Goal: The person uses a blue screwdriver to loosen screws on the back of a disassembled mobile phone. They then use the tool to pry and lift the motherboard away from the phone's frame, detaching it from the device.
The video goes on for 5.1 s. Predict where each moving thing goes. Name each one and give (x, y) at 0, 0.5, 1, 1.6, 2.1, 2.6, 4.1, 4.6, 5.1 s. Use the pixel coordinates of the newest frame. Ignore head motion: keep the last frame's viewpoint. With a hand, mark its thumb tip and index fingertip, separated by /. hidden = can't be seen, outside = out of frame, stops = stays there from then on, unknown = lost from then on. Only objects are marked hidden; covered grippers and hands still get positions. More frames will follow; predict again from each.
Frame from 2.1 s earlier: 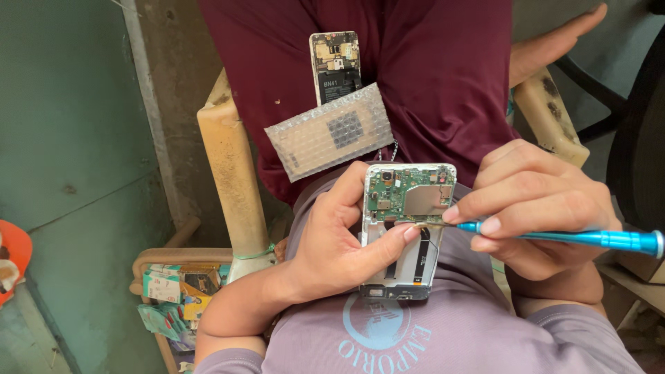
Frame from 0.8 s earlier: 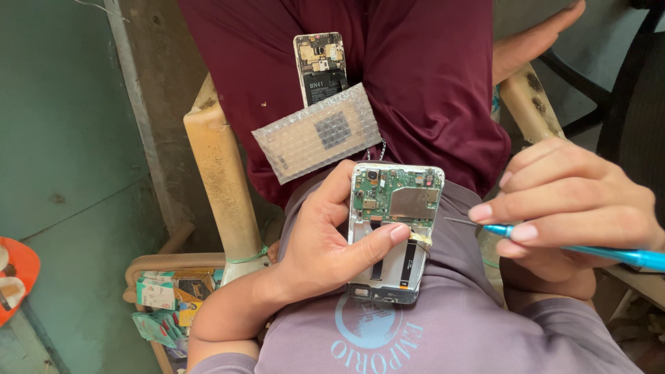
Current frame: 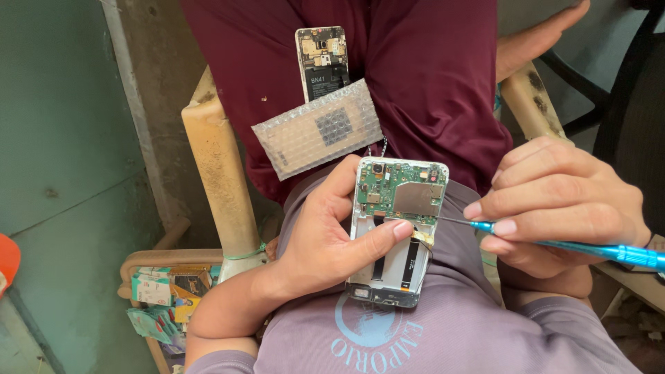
blue precision screwdriver: (561, 244) (532, 238) (498, 238) (477, 241) (473, 241) (473, 244) (551, 206) (522, 230) (567, 207)
green phone motherboard: (403, 189) (401, 187) (404, 188) (402, 188) (403, 190) (405, 192) (413, 199) (410, 203) (416, 204)
left hand: (404, 229)/(401, 185) (406, 225)/(401, 184) (407, 226)/(400, 186) (406, 227)/(398, 184) (405, 228)/(396, 189) (402, 230)/(399, 187) (414, 232)/(412, 190) (416, 236)/(407, 195) (414, 239)/(409, 200)
right hand: (478, 239)/(505, 219) (448, 230)/(478, 213) (423, 233)/(448, 214) (405, 233)/(425, 217) (404, 235)/(421, 220) (406, 246)/(423, 225) (480, 223)/(491, 199) (443, 219)/(453, 191) (529, 222)/(607, 182)

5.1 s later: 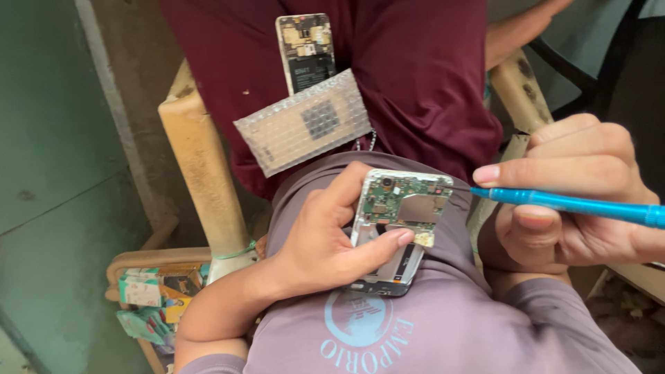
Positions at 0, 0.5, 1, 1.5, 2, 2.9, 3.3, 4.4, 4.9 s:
blue precision screwdriver: (566, 204) (583, 199) (590, 195) (588, 161) (538, 115) (527, 122) (490, 111) (565, 153) (545, 212)
green phone motherboard: (407, 201) (407, 201) (407, 205) (407, 210) (406, 212) (395, 205) stops
left hand: (406, 237)/(400, 197) (406, 241)/(403, 196) (406, 244)/(404, 201) (405, 246)/(403, 205) (405, 245)/(400, 206) (397, 236)/(390, 197) (396, 232)/(389, 193) (396, 228)/(387, 186) (399, 231)/(391, 188)
right hand: (526, 219)/(610, 178) (539, 215)/(663, 178) (550, 214)/(626, 153) (554, 184)/(575, 140) (529, 135)/(606, 41) (512, 136)/(607, 56) (489, 122)/(527, 47) (532, 159)/(644, 109) (480, 197)/(478, 179)

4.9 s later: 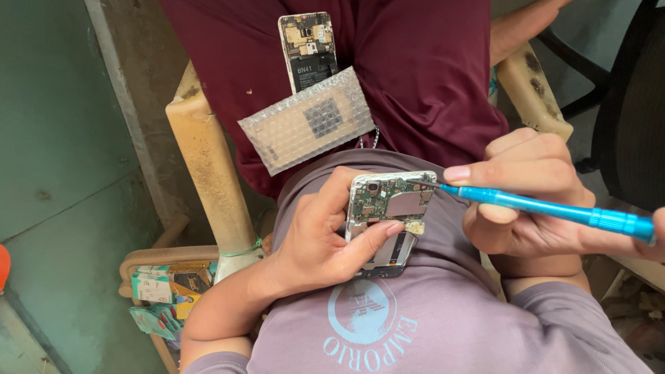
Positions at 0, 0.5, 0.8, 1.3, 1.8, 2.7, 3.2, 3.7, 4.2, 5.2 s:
blue precision screwdriver: (540, 207) (463, 247) (519, 158) (507, 120) (468, 105) (430, 113) (424, 124) (430, 120) (513, 87) (507, 234)
green phone motherboard: (393, 199) (385, 191) (384, 193) (392, 202) (392, 206) (392, 208) (396, 216) (395, 215) (399, 223) (415, 248)
left hand: (396, 228)/(388, 185) (391, 219)/(380, 178) (390, 219)/(378, 180) (396, 228)/(382, 188) (395, 230)/(383, 194) (395, 229)/(384, 196) (394, 227)/(384, 193) (400, 233)/(373, 202) (401, 234)/(369, 214) (388, 245)/(378, 250)
right hand: (475, 192)/(474, 175) (438, 215)/(437, 208) (467, 165)/(544, 126) (488, 141)/(595, 47) (466, 114)/(513, 26) (434, 116)/(448, 46) (428, 132)/(431, 54) (440, 124)/(448, 51) (529, 79)/(540, 20) (431, 265)/(453, 211)

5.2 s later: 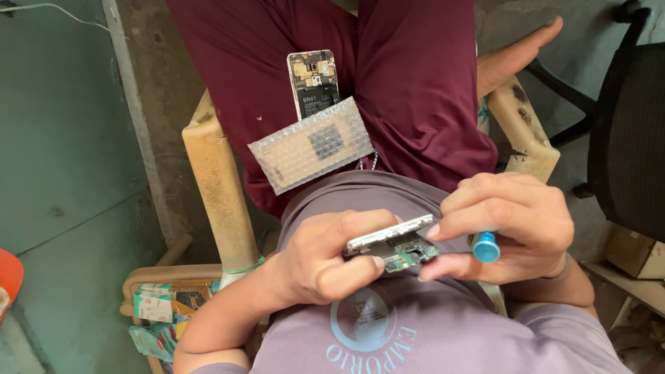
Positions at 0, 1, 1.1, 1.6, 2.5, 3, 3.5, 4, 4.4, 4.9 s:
blue precision screwdriver: (484, 243) (491, 292) (491, 293) (483, 251) (506, 254) (498, 175) (483, 174) (484, 195) (497, 221) (502, 260)
white opened phone frame with black ribbon cables: (389, 237) (400, 253) (399, 254) (397, 240) (393, 227) (381, 220) (382, 222) (384, 221) (389, 240) (392, 249)
green phone motherboard: (406, 257) (411, 279) (411, 280) (410, 263) (407, 247) (389, 224) (393, 227) (401, 244) (404, 265) (404, 272)
left hand: (383, 256)/(373, 257) (389, 262)/(387, 296) (388, 261)/(386, 295) (386, 253)/(382, 274) (388, 247)/(381, 245) (387, 233)/(356, 214) (389, 232)/(360, 216) (378, 237)/(370, 238) (384, 264)/(376, 268) (388, 266)/(376, 279)
right hand: (420, 272)/(438, 223) (443, 276)/(435, 258) (441, 274)/(435, 255) (423, 251)/(431, 228) (438, 247)/(446, 228) (442, 190)/(447, 173) (429, 204)/(431, 174) (431, 206)/(431, 189) (437, 227)/(440, 208) (424, 249)/(434, 232)

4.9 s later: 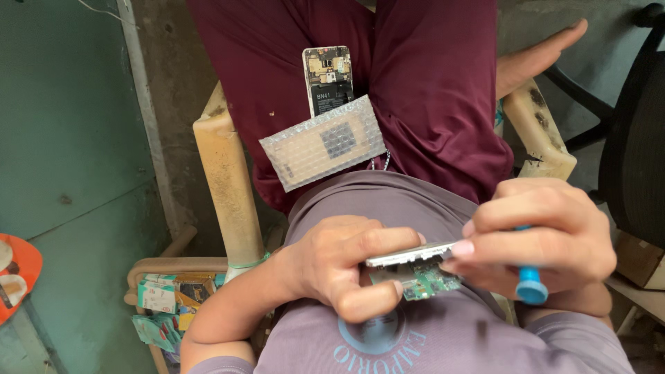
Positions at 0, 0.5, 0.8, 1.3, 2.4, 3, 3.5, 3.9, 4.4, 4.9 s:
blue precision screwdriver: (528, 274) (451, 210) (427, 192) (429, 182) (443, 186) (529, 122) (446, 96) (404, 147) (390, 177) (390, 180)
white opened phone frame with black ribbon cables: (409, 256) (391, 242) (383, 250) (386, 254) (387, 260) (378, 229) (367, 229) (355, 234) (358, 237) (360, 240)
green phone motherboard: (422, 280) (396, 228) (407, 211) (415, 210) (410, 223) (391, 180) (386, 183) (379, 189) (381, 192) (386, 194)
left hand: (402, 272)/(394, 287) (402, 244)/(385, 207) (399, 242)/(384, 186) (406, 237)/(391, 183) (402, 250)/(389, 191) (383, 207)/(371, 156) (376, 198)/(367, 150) (371, 195)/(363, 151) (368, 187)/(368, 152) (375, 185)/(371, 155)
right hand: (444, 257)/(455, 241) (451, 228)/(411, 218) (443, 213)/(399, 199) (437, 201)/(406, 194) (429, 211)/(407, 200) (451, 157)/(444, 145) (394, 168)/(391, 143) (412, 161)/(381, 148) (412, 166)/(388, 150) (422, 167)/(386, 148)

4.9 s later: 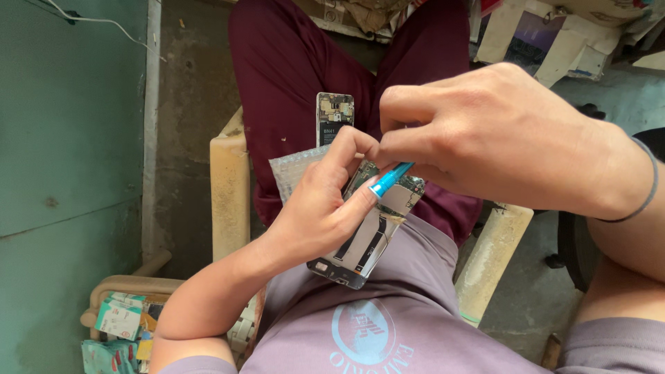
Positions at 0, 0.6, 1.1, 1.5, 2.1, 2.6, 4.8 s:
blue precision screwdriver: (394, 176) (424, 140) (439, 168) (453, 163) (403, 106) (377, 85) hidden
white opened phone frame with black ribbon cables: (365, 225) (363, 208) (380, 165) (381, 163) (345, 152) (322, 123) hidden
green phone motherboard: (389, 188) (373, 179) (384, 178) (383, 177) (348, 130) (325, 106) hidden
left hand: (380, 183)/(380, 159) (366, 176)/(353, 161) (374, 178)/(367, 165) (373, 175)/(366, 160) (338, 136)/(330, 123) (318, 111)/(307, 99) unknown
right hand: (417, 169)/(394, 149) (390, 181)/(396, 149) (389, 181)/(403, 160) (392, 178)/(408, 159) (355, 135)/(370, 117) (329, 116)/(344, 95) unknown

